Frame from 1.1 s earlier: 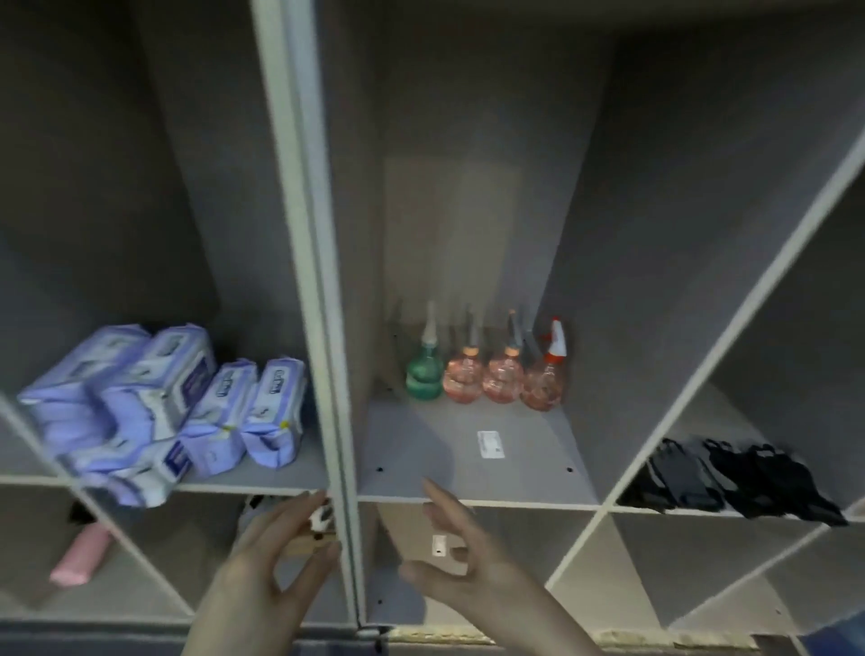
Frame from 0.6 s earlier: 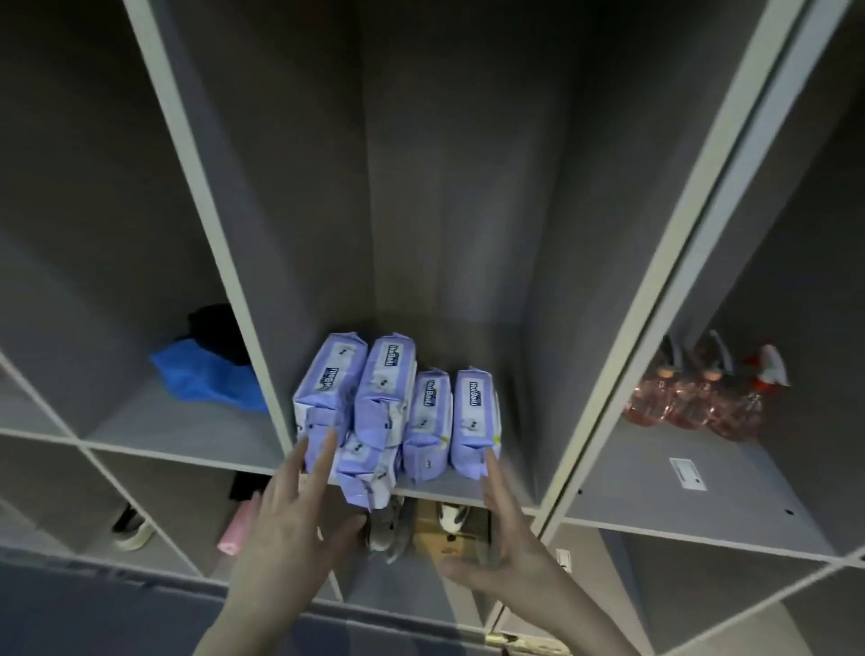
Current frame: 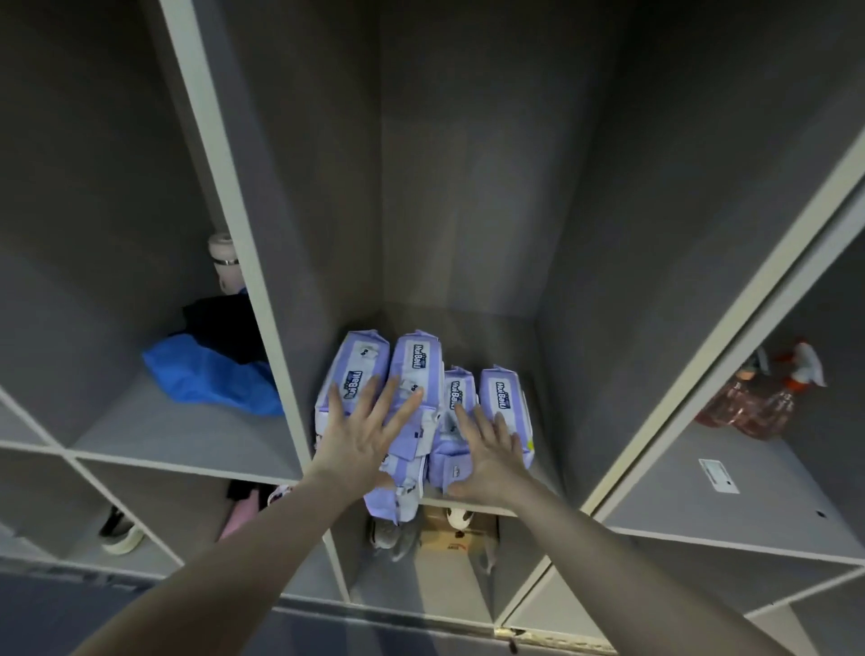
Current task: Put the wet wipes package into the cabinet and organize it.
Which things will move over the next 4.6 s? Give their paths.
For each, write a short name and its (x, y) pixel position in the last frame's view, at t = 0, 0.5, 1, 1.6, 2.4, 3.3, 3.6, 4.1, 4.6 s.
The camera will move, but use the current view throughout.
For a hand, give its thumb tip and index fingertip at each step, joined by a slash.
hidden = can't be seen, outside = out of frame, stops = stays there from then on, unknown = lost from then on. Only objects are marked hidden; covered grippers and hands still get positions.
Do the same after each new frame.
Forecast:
purple wet wipes pack: (415, 383) (415, 367) (420, 362) (416, 364) (417, 372) (414, 386) stops
purple wet wipes pack: (454, 422) (454, 419) (456, 426) (454, 441) (449, 446) (451, 438) (454, 439) (454, 434) (454, 429)
left hand: (404, 481)/(413, 383) (400, 480)/(395, 382) (416, 414)/(421, 358) (401, 422)/(414, 365) (347, 455)/(350, 410) (388, 469)/(392, 371) (392, 486)/(413, 399) (386, 476)/(401, 388) (383, 450)/(390, 395)
right hand: (445, 485)/(458, 403) (441, 467)/(441, 404) (442, 406)/(455, 367) (421, 422)/(440, 343) (413, 401)/(407, 390) (416, 430)/(429, 382) (438, 492)/(471, 428) (436, 482)/(481, 419) (394, 474)/(459, 438)

